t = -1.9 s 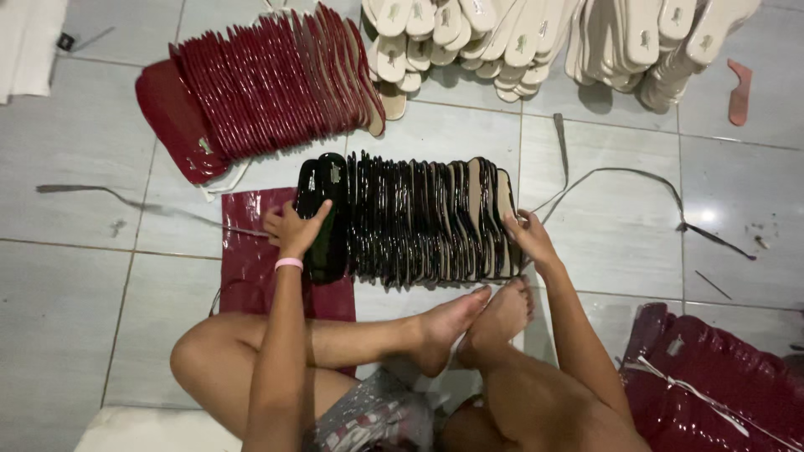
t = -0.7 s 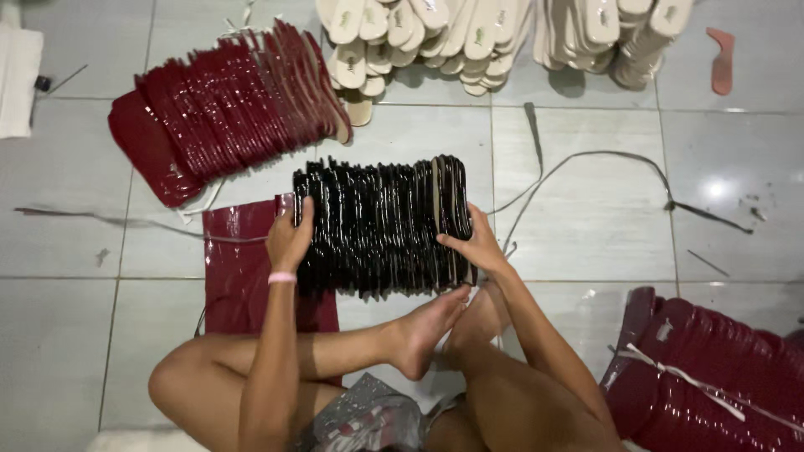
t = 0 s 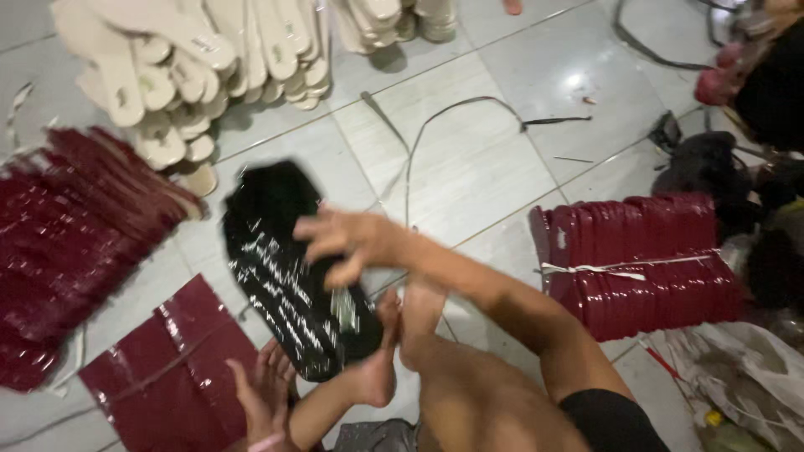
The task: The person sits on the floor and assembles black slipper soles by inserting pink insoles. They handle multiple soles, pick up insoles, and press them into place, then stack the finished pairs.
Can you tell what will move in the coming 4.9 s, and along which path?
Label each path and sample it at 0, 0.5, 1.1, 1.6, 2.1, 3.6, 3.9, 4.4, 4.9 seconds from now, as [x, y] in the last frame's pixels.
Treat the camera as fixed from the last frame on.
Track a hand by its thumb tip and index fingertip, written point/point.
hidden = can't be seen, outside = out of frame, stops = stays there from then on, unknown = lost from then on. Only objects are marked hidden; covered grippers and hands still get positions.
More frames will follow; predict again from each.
large stack of glossy black insoles: [299, 270] [247, 296] [258, 287] [248, 286] [228, 309] [220, 304] [189, 316] [196, 334] [196, 334]
small pile of glossy black insoles: hidden hidden hidden hidden [341, 196] [313, 236] stops
small pile of glossy black insoles: hidden hidden hidden hidden hidden [372, 211] [390, 218] stops
left hand: [224, 358]/[274, 337] [223, 336]/[249, 311] [248, 336]/[177, 319] [236, 347]/[201, 324] [217, 352]/[198, 332] [273, 336]/[153, 332] [270, 346]/[156, 341] [236, 373]/[135, 369] [258, 449]/outside
right hand: [330, 270]/[328, 280] [326, 298]/[296, 309] [275, 306]/[262, 263] [277, 276]/[260, 276] [351, 217]/[355, 200] [405, 237]/[413, 199] [409, 229]/[420, 211] [407, 228]/[431, 202] [434, 216]/[456, 201]

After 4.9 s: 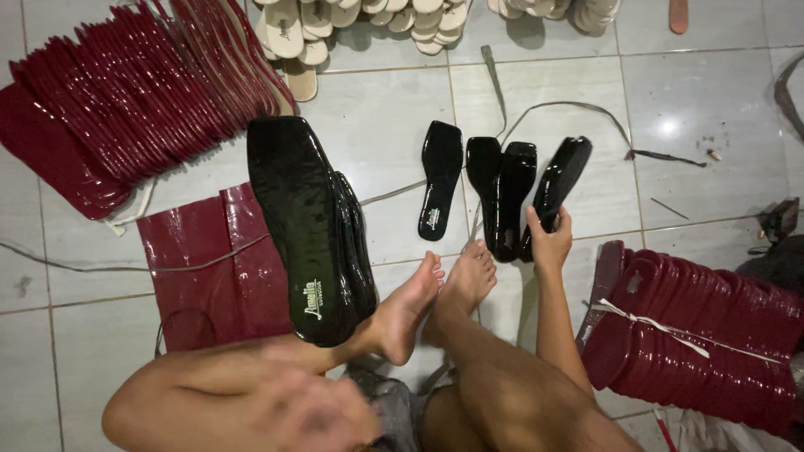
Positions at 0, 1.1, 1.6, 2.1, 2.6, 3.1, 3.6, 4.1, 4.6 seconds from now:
small pile of glossy black insoles: [500, 195] [500, 195] [503, 186] [480, 176] [442, 163] [464, 154] stops
handful of glossy black insoles: [558, 188] [436, 233] [427, 267] [422, 275] [425, 274] [433, 234] [438, 236] [453, 237] [441, 230]
left hand: [343, 358]/[321, 355] [435, 241]/[446, 241] [397, 268]/[441, 284] [398, 271]/[427, 285] [408, 281]/[424, 282] [423, 246]/[429, 239] [420, 245]/[413, 225] [433, 245]/[412, 222] [437, 244]/[413, 224]
right hand: [531, 207]/[556, 202] [485, 247]/[499, 219] [488, 226]/[521, 210] [454, 218]/[481, 199] [428, 205]/[464, 173] [463, 230]/[469, 211] [444, 250]/[454, 225] [454, 258]/[452, 246] [475, 245]/[489, 214]

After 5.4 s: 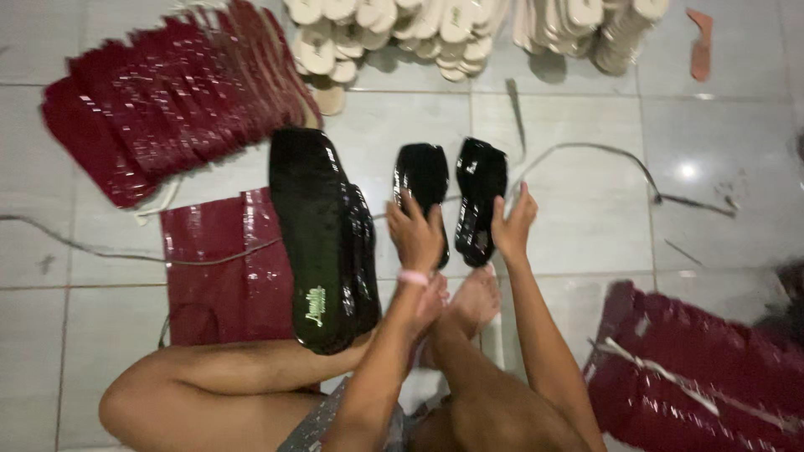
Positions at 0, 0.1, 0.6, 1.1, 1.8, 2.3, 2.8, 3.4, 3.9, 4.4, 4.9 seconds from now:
large stack of glossy black insoles: [322, 239] [322, 239] [341, 212] [336, 243] stops
small pile of glossy black insoles: [421, 195] [400, 173] stops
small pile of glossy black insoles: [480, 198] [474, 192] [454, 212] stops
thick bunch of glossy black insoles: hidden hidden hidden [388, 213] [412, 238] [423, 239] [413, 252] [416, 269] [422, 263] [424, 259] [426, 267]
left hand: [442, 211]/[409, 189] [462, 267]/[431, 232] [331, 237]/[321, 211] [379, 253]/[317, 218] [430, 263]/[398, 224] [437, 265]/[405, 226] [414, 270]/[408, 239] [420, 286]/[398, 255] [431, 282]/[401, 247] [425, 284]/[409, 248] [427, 295]/[416, 254]
right hand: [502, 199]/[525, 183] [490, 204]/[513, 188] [361, 237]/[370, 209] [414, 248]/[405, 227] [507, 240]/[503, 222] [441, 290]/[466, 235] [482, 265]/[482, 230] [457, 229]/[462, 207] [449, 275]/[453, 248] [449, 277]/[458, 246] [469, 225]/[481, 201]

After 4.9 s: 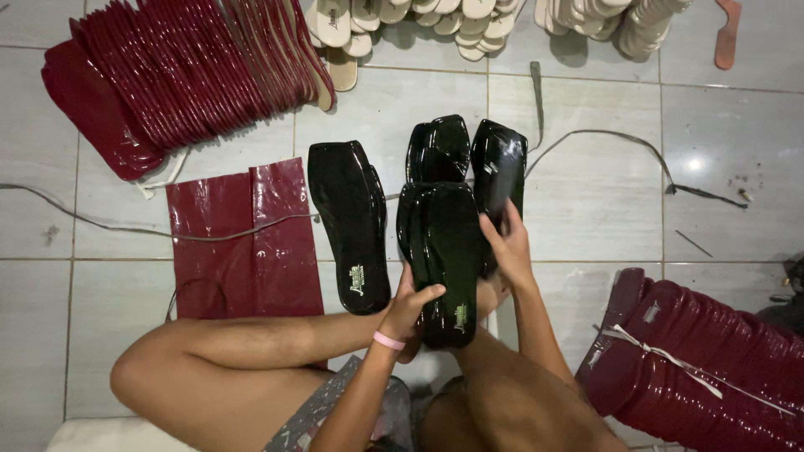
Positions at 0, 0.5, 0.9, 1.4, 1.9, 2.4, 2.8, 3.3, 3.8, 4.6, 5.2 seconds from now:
small pile of glossy black insoles: [438, 152] [438, 152] [438, 152] [438, 152] [438, 152] [472, 178] [488, 171] [460, 173] [469, 169] [519, 158] [503, 197]
small pile of glossy black insoles: [501, 182] [501, 182] [501, 182] [501, 182] [501, 182] [528, 193] [532, 201] [503, 199] [506, 202] [612, 212] [578, 207]
thick bunch of glossy black insoles: [440, 260] [445, 257] [446, 257] [446, 249] [452, 248] hidden hidden hidden hidden hidden hidden
left hand: [440, 288]/[430, 247] [454, 289]/[438, 246] [417, 259]/[445, 243] [442, 255]/[435, 229] [452, 253]/[443, 240] [478, 203]/[413, 183] [487, 206]/[427, 171] [458, 205]/[408, 158] [468, 207]/[418, 159] [492, 214]/[443, 174] [482, 229]/[472, 168]
right hand: [484, 221]/[496, 198] [475, 257]/[481, 238] [539, 208]/[549, 195] [454, 280]/[478, 229] [484, 248]/[476, 218] [504, 208]/[516, 195] [506, 215]/[504, 207] [479, 201]/[494, 192] [492, 201]/[492, 192] [545, 237]/[579, 225] [552, 238]/[601, 216]

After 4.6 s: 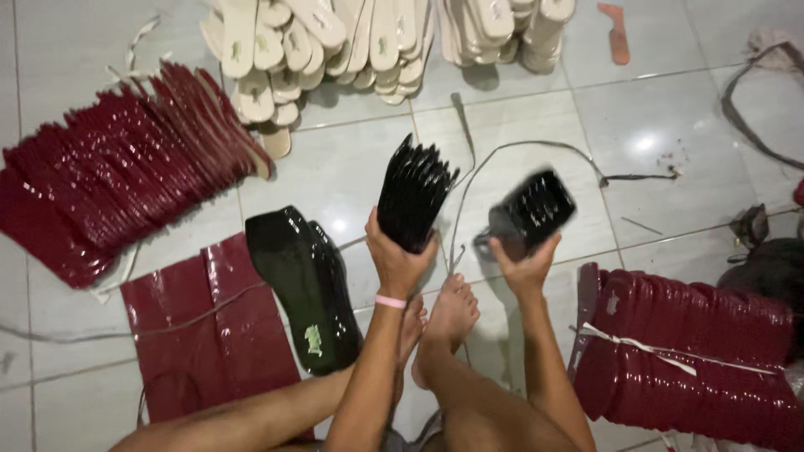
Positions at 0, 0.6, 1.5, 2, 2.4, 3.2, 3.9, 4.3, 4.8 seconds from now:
large stack of glossy black insoles: [301, 289] [301, 289] [301, 289] [299, 271] [287, 293] stops
small pile of glossy black insoles: [413, 195] [421, 227] [405, 208] [371, 228] stops
small pile of glossy black insoles: [530, 215] [506, 213] [472, 221] stops
bunch of glossy black insoles: hidden hidden hidden hidden [330, 270] [281, 296] [299, 280] [295, 312] [240, 300]
few black insoles with tan backing: hidden hidden hidden hidden hidden [420, 270] [392, 282] [392, 288] [414, 287]
small white paper tag: hidden hidden hidden hidden [308, 194] [389, 224] hidden hidden [357, 283]
left hand: [433, 235]/[374, 209] [430, 250]/[404, 195] [429, 236]/[395, 218] [303, 272]/[294, 264] [346, 284]/[292, 269] [279, 343]/[300, 272] [293, 320]/[305, 268] [286, 360]/[279, 303] [244, 306]/[197, 289]
right hand: [492, 243]/[520, 224] [498, 243]/[537, 212] [502, 211]/[536, 201] [324, 284]/[325, 256] [373, 270]/[358, 256] [442, 277]/[421, 259] [413, 300]/[413, 267] [422, 299]/[424, 271] [435, 294]/[446, 293]

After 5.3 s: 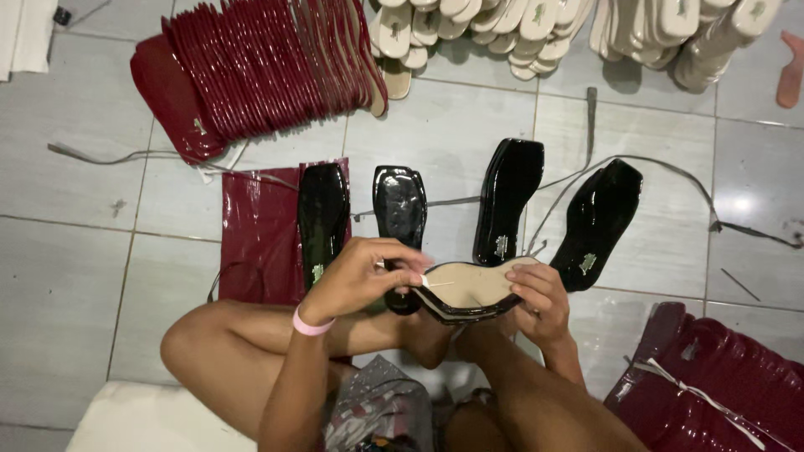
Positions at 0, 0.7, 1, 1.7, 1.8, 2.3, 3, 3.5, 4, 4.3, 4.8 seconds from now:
bunch of glossy black insoles: [323, 220] [323, 220] [339, 235] [343, 237] [333, 229] [437, 215] [418, 232] [437, 247] [493, 227] [536, 208] hidden
few black insoles with tan backing: [475, 289] [629, 268] [618, 244] hidden hidden hidden hidden hidden hidden hidden hidden
small white paper tag: [423, 279] [307, 224] [295, 236] hidden hidden hidden hidden hidden hidden hidden hidden
left hand: [415, 276]/[428, 263] [301, 229]/[294, 218] [332, 241]/[302, 228] [363, 241]/[325, 224] [353, 228]/[303, 215] [453, 265]/[412, 218] [430, 245]/[440, 228] [416, 239]/[454, 250] [487, 228]/[467, 213] [528, 194]/[510, 175] [471, 220]/[439, 193]
right hand: [515, 295]/[517, 288] [633, 289]/[629, 273] [636, 256]/[641, 247] [558, 239]/[580, 223] [532, 240]/[555, 219] [424, 285]/[439, 227] [476, 268]/[477, 244] [505, 218]/[540, 198] [588, 263]/[592, 250] [651, 244]/[654, 233] [677, 268]/[710, 266]

